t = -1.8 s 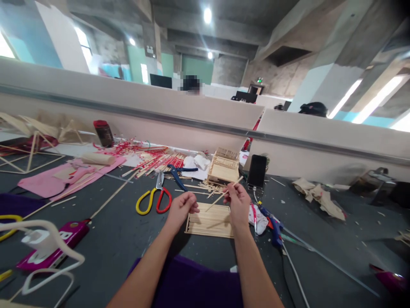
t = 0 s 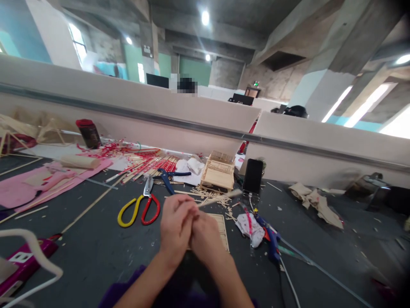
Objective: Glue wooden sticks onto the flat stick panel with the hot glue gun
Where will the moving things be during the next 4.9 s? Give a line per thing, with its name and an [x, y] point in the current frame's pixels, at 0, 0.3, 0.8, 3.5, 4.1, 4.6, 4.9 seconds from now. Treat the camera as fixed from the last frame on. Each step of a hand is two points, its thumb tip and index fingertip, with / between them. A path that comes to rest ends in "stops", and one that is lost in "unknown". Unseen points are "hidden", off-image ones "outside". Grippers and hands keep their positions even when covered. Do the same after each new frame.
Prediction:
thin wooden stick: [217, 199] [220, 198] [249, 199] [225, 259] [206, 270] [203, 267] [203, 267]
left hand: [192, 208]/[198, 207] [207, 207]/[212, 210] [178, 195]/[181, 197] [179, 196]/[178, 193] [206, 224]/[206, 230] [189, 201]/[190, 202] [191, 203]/[192, 204]
right hand: [191, 215]/[185, 220] [210, 203]/[208, 200] [249, 194]/[243, 203] [213, 278]/outside [203, 278]/[206, 288] [218, 203]/[216, 208] [211, 184]/[212, 181]

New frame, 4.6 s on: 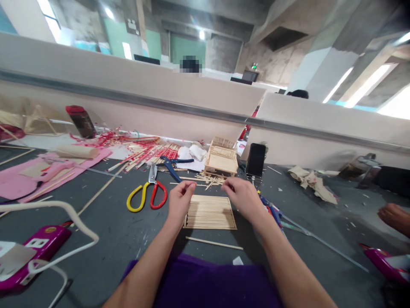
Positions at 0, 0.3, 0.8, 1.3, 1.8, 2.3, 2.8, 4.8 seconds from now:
box-shaped wooden stick frame: [222, 162] [221, 162] [220, 155] [209, 154] [212, 165] [221, 164] [219, 169] [220, 169]
left hand: [196, 184]/[197, 185] [198, 185]/[199, 187] [201, 187]/[203, 190] [201, 187]/[202, 189] [202, 186]/[202, 189] [203, 188]/[204, 190] [204, 188]/[204, 191] [215, 195]/[217, 192]
right hand: [225, 185]/[223, 189] [215, 169]/[216, 166] [224, 150]/[223, 150] [216, 158]/[218, 162] [218, 164]/[220, 168] [226, 165]/[227, 168] [221, 173]/[220, 172] unknown

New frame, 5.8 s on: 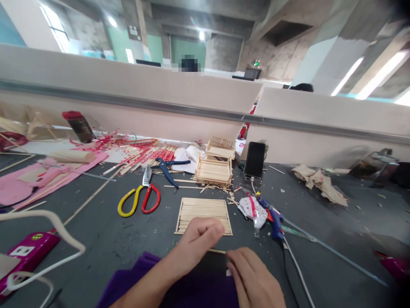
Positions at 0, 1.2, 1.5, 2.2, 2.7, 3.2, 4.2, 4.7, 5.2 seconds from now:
thin wooden stick: [213, 251] [213, 251] [204, 248] [210, 233] [203, 231] [203, 230] [204, 225] [203, 224] [201, 227]
left hand: [226, 225]/[209, 248] [175, 202]/[170, 230] [166, 186]/[169, 209] [175, 198]/[176, 196] [174, 222]/[177, 222] [179, 223]/[181, 224] [184, 215]/[184, 217] [182, 216]/[184, 219] [179, 210]/[179, 209]
right hand: [230, 270]/[220, 264] [215, 250]/[210, 248] [212, 246]/[211, 252] [220, 234]/[211, 231] [221, 227]/[214, 227] [220, 226]/[211, 224] [211, 231]/[205, 230] [210, 232]/[203, 230] [208, 234]/[201, 233]

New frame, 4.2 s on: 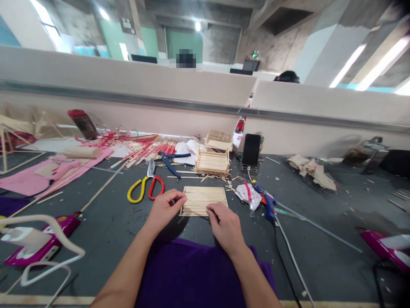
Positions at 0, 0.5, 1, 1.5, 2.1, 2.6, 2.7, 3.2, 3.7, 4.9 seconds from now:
left hand: [186, 198]/[186, 201] [184, 199]/[186, 202] [182, 194]/[182, 194] [169, 191]/[164, 193] [181, 191]/[180, 197] [182, 193]/[181, 195] [180, 192]/[180, 193] [178, 190]/[176, 197] [180, 190]/[178, 196] [184, 206]/[183, 208]
right hand: [210, 211]/[205, 210] [209, 212]/[203, 211] [207, 212]/[201, 212] [210, 211]/[204, 211] [208, 212]/[202, 211] [212, 209]/[207, 209] [212, 210]/[208, 208] [211, 210]/[206, 209] [209, 212]/[203, 211] [225, 205]/[221, 206]

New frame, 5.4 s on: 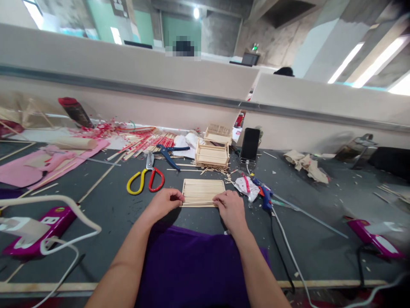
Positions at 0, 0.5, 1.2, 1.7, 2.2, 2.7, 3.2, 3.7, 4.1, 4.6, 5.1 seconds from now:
right hand: [216, 201]/[213, 202] [216, 202]/[212, 203] [233, 196]/[228, 195] [231, 203]/[226, 204] [231, 204]/[226, 204] [231, 204]/[226, 204] [231, 204]/[226, 204] [231, 204]/[226, 204] [230, 200]/[226, 201] [212, 161]/[210, 156] [211, 158]/[210, 156]

